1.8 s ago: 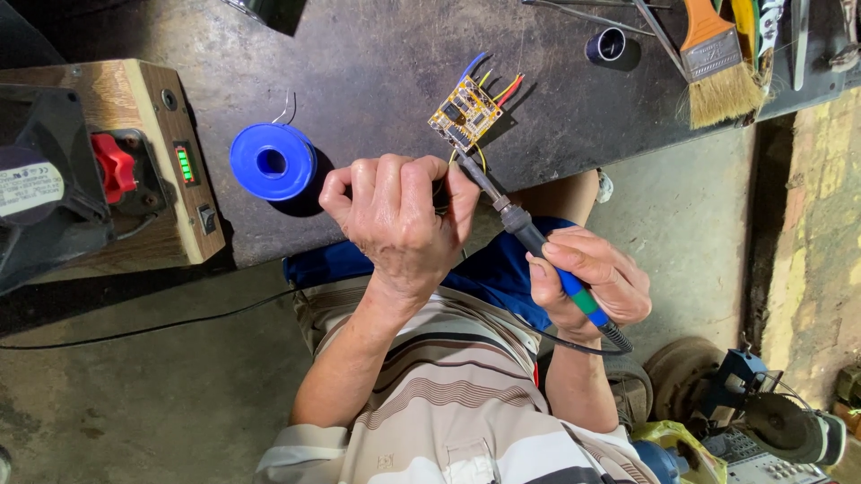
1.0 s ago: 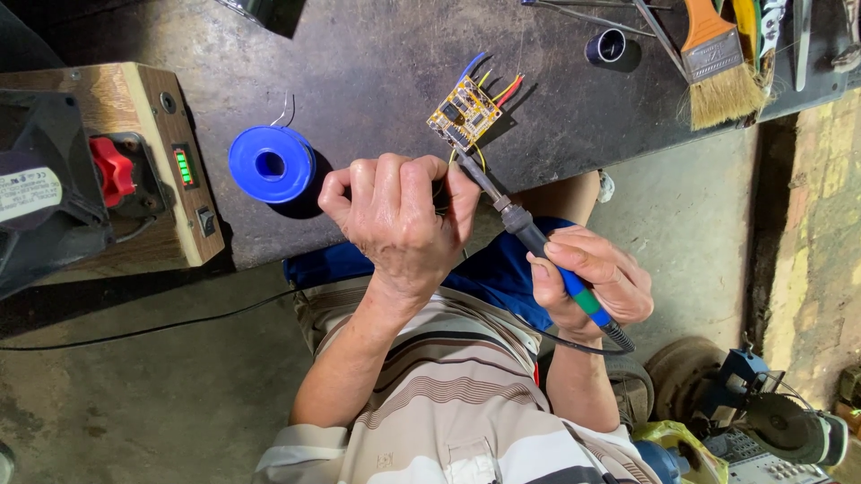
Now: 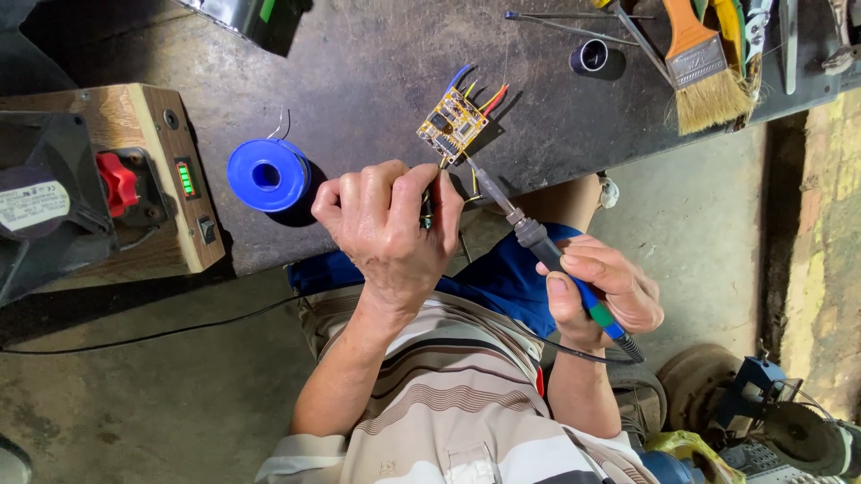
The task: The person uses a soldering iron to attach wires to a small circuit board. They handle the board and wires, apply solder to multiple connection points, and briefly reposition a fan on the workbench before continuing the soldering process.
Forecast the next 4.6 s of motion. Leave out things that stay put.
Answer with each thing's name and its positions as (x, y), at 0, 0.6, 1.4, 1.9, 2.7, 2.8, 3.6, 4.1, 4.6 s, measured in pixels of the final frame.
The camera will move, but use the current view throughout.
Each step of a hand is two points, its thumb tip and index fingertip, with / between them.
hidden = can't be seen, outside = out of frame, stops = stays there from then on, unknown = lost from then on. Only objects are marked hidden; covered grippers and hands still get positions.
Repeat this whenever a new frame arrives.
soldering iron with blue and green handle: (548, 253) (539, 253) (530, 244) (529, 243) (530, 241) (529, 240) (530, 240) (528, 240) (564, 241)
left hand: (434, 173)/(432, 173) (429, 162)/(434, 177) (431, 159)/(435, 173) stops
right hand: (553, 274)/(566, 261) (546, 268)/(555, 261) (534, 256)/(545, 253) (533, 255)/(544, 249) (536, 256)/(546, 246) (536, 256)/(546, 246) (535, 255)/(545, 244) (533, 255)/(545, 244) (581, 275)/(590, 261)

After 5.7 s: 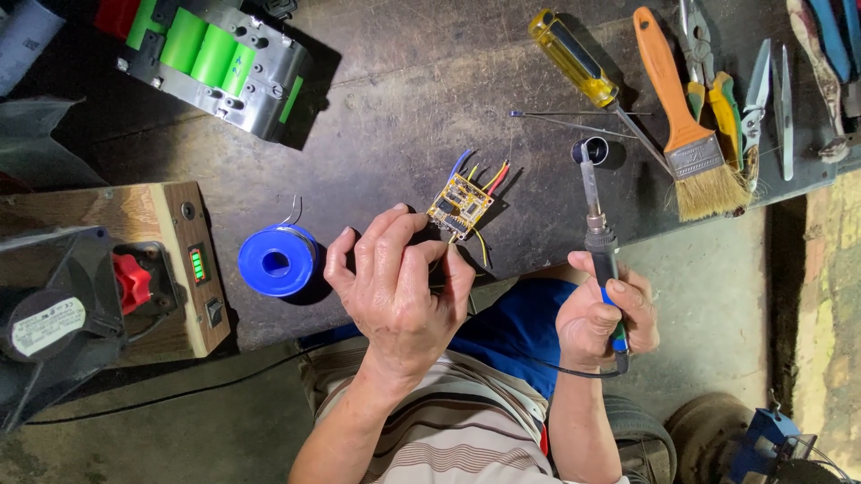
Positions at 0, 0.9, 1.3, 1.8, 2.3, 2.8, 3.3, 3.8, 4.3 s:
soldering iron with blue and green handle: (601, 247) (611, 276) (588, 204) (538, 179) (535, 184) (529, 183) (525, 186) stops
yellow circuit board with colored wires: (460, 206) (478, 205) (474, 210) (471, 214) (468, 217) (473, 219) stops
small green circuit board: hidden hidden (376, 243) (368, 234) (364, 245) (372, 248) (399, 271) (426, 293) (413, 288)
left hand: (441, 239)/(439, 256) (451, 251)/(476, 214) (404, 270)/(418, 252) (413, 276)/(413, 270) (387, 298)/(392, 294) (393, 294)/(399, 291) (467, 312)/(475, 310) (485, 312)/(495, 301) (443, 306)/(441, 291)
right hand: (609, 312)/(610, 286) (625, 339)/(615, 308) (527, 259)/(554, 251) (491, 235)/(514, 230) (485, 242)/(513, 234) (484, 243)/(511, 234) (474, 244)/(504, 235) (494, 240)/(509, 238) (493, 240)/(509, 238)

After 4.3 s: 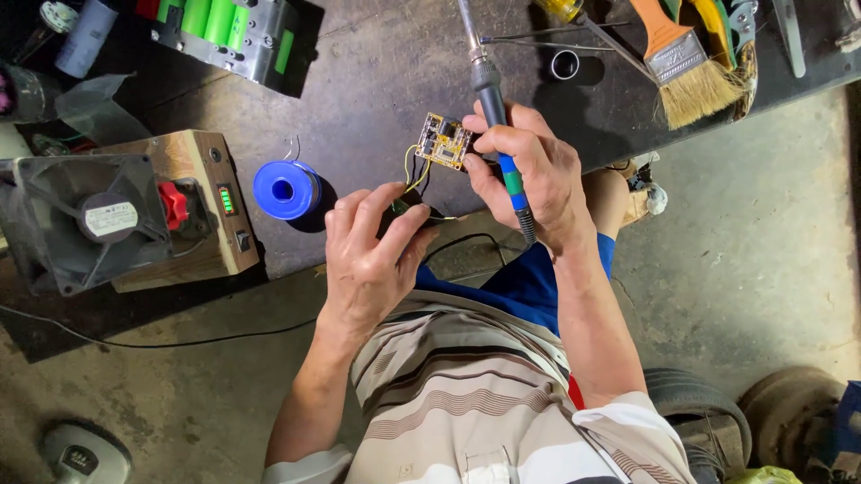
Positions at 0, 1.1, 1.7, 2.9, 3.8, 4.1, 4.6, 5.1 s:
soldering iron with blue and green handle: (491, 102) (488, 103) (491, 104) (491, 102) (606, 186) (605, 258) (560, 247) (548, 238)
left hand: (429, 222)/(423, 206) (428, 214)/(415, 197) (428, 239)/(363, 216) (425, 229)/(427, 226) (447, 185)/(445, 188) (442, 181)/(442, 188) (435, 175)/(436, 186) (437, 169)/(437, 177)
right hand: (467, 155)/(477, 148) (457, 163)/(474, 152) (447, 161)/(481, 145) (447, 164)/(481, 145) (642, 248)/(618, 199) (623, 283)/(629, 259) (550, 244)/(571, 242) (537, 236)/(556, 233)

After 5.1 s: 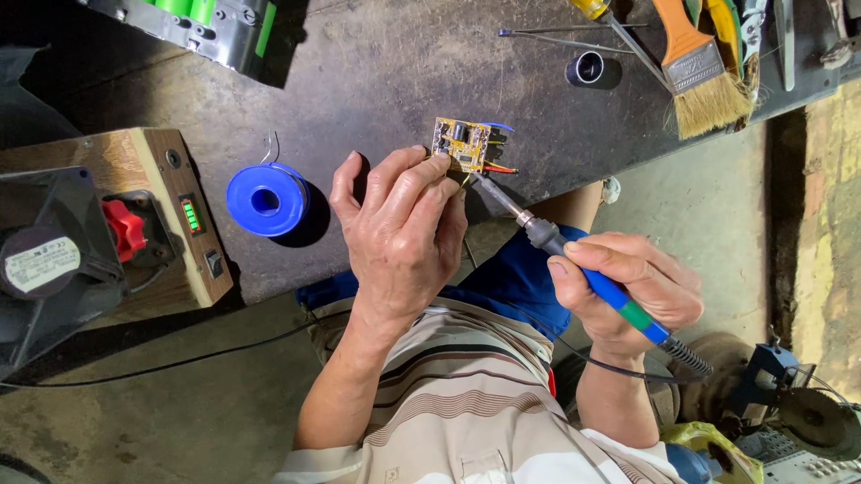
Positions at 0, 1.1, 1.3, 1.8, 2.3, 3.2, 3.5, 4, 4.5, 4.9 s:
soldering iron with blue and green handle: (568, 253) (575, 244) (584, 224) (591, 205) (594, 198) (587, 224) (585, 223) (585, 213) (585, 200) (586, 196)
right hand: (556, 251)/(576, 248) (561, 238)/(581, 236) (572, 220)/(590, 214) (585, 203)/(598, 189) (588, 187)/(599, 176) (579, 216)/(594, 215) (577, 216)/(593, 215) (575, 209)/(594, 209) (582, 205)/(593, 195) (582, 201)/(594, 189)

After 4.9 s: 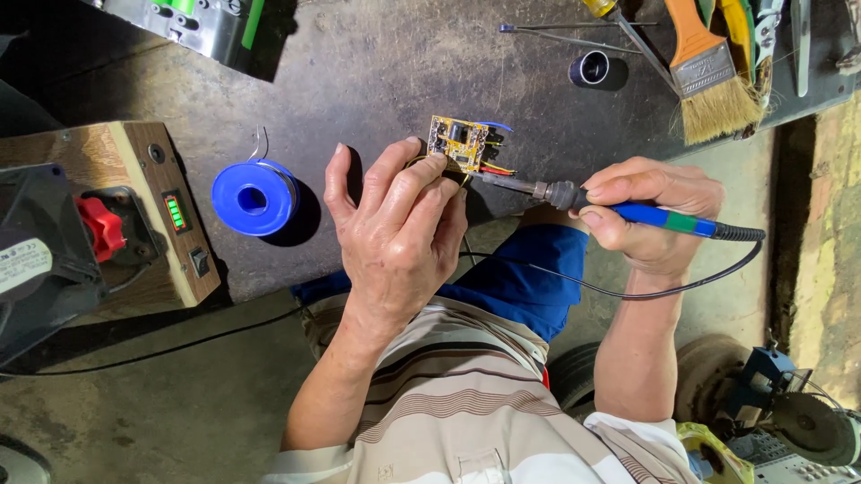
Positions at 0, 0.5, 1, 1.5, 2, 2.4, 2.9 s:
soldering iron with blue and green handle: (587, 202) (587, 203) (586, 205) (586, 206) (588, 208) (591, 207) (621, 194)
right hand: (582, 207)/(595, 195) (584, 205)/(594, 194) (579, 212)/(591, 201) (580, 214)/(593, 203) (588, 217)/(597, 202) (591, 219)/(600, 204) (635, 206)/(636, 193)

